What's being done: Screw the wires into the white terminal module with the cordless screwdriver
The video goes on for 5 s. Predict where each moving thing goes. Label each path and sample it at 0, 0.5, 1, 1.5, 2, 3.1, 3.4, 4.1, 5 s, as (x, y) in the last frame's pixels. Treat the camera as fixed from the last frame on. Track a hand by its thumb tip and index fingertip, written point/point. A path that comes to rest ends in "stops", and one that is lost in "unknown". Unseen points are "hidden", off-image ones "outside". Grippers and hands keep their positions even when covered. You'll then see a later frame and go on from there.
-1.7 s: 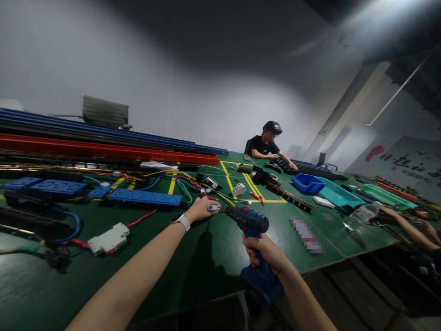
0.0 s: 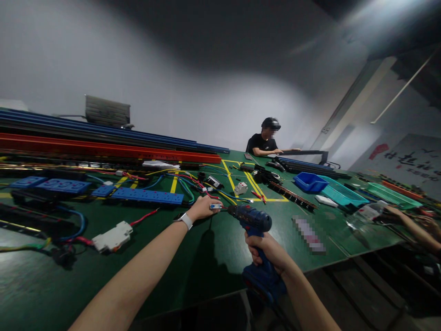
blue cordless screwdriver: (259, 246) (259, 245) (259, 246) (259, 246) (259, 246) (270, 252) (276, 227) (268, 221) (269, 224)
left hand: (219, 210)/(222, 206) (220, 210)/(222, 206) (219, 210)/(222, 206) (219, 210)/(222, 206) (219, 210)/(222, 205) (218, 210)/(222, 207) (219, 210)/(222, 207) (219, 211)/(222, 207) (213, 209)/(218, 196)
right hand: (247, 241)/(251, 242) (247, 241)/(250, 241) (247, 240)/(250, 241) (247, 241)/(250, 241) (247, 240)/(251, 241) (258, 238)/(254, 230) (264, 218)/(264, 216) (265, 224)/(261, 215) (215, 210)/(219, 199)

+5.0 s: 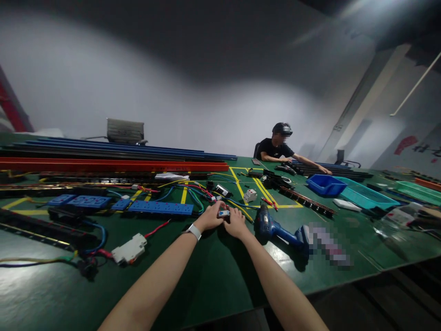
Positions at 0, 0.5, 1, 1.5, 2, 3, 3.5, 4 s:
white terminal module with blue switch: (224, 213) (223, 217) (221, 215) (229, 212) (235, 208) (159, 213) (150, 222) (149, 226)
wired strip of blue sockets: (121, 205) (121, 205) (124, 205) (128, 202) (132, 178) (2, 210) outside outside
left hand: (223, 219)/(227, 206) (206, 219)/(208, 202) (180, 217)/(182, 205) (183, 210)/(189, 197) (184, 200)/(196, 186) (93, 218)/(107, 203) unknown
right hand: (225, 220)/(228, 209) (223, 219)/(226, 213) (223, 219)/(225, 211) (230, 216)/(232, 209) (236, 212)/(238, 206) (157, 218)/(165, 212) (149, 227)/(158, 217) (154, 232)/(157, 221)

